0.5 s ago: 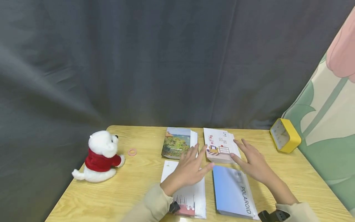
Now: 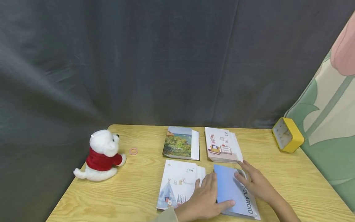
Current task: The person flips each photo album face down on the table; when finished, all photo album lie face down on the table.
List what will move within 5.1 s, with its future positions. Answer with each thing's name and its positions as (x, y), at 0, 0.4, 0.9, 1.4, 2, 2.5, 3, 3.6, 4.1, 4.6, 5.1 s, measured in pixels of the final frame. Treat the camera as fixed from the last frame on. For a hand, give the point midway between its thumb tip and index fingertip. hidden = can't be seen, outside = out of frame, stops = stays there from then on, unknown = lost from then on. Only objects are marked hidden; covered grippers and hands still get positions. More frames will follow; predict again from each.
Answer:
blue Polaroid photo album: (235, 191) (236, 191) (234, 191) (233, 189) (230, 186) (231, 186) (234, 184) (242, 184) (246, 186) (243, 186) (242, 188)
left hand: (228, 184) (228, 196) (227, 194) (225, 190) (224, 185) (228, 185) (235, 182) (243, 189) (241, 191) (239, 192) (238, 197)
right hand: (239, 167) (237, 174) (236, 174) (235, 172) (235, 168) (237, 164) (243, 160) (250, 162) (252, 161) (252, 160) (254, 165)

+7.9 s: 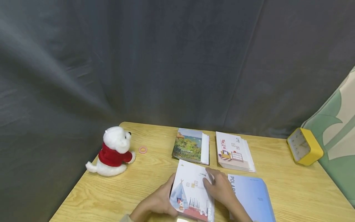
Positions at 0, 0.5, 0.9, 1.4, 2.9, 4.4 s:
white photo album with blue tent drawing: (192, 191) (194, 187) (194, 185) (195, 183) (200, 181) (207, 184)
left hand: (183, 192) (187, 185) (190, 183) (191, 181) (203, 188) (203, 194)
right hand: (209, 173) (210, 170) (211, 169) (210, 167) (212, 165) (223, 160)

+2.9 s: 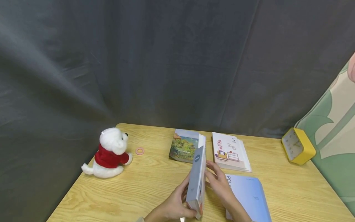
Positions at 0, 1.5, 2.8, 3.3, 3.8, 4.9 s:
white photo album with blue tent drawing: (197, 181) (204, 184) (192, 192) stops
left hand: (200, 188) (200, 193) (187, 196) (217, 153) (222, 160) (220, 152)
right hand: (209, 165) (219, 159) (211, 181) (234, 145) (237, 141) (236, 141)

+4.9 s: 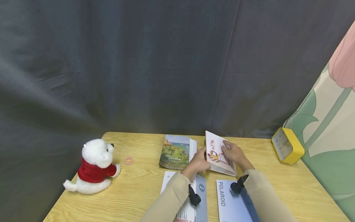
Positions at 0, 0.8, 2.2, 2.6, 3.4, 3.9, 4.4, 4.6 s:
white and pink photo album with furniture drawing: (220, 154) (217, 149) (223, 147) (227, 146) (229, 148) (227, 153) (225, 156) (225, 156)
left hand: (211, 157) (218, 148) (227, 155) (227, 157) (225, 158) (222, 163) (220, 163) (214, 156)
right hand: (227, 144) (226, 140) (230, 139) (235, 130) (237, 132) (243, 143) (240, 151) (236, 145)

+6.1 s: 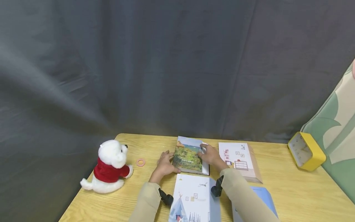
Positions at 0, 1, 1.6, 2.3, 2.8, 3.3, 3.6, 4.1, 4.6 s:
green photo album with landscape painting: (191, 157) (190, 151) (191, 148) (194, 146) (194, 146) (196, 145) (198, 145) (201, 145) (204, 145)
left hand: (182, 161) (185, 152) (191, 153) (197, 154) (197, 155) (199, 155) (200, 154) (201, 156) (202, 156)
right hand: (203, 149) (201, 144) (203, 142) (206, 140) (206, 141) (207, 141) (207, 140) (211, 134) (214, 133)

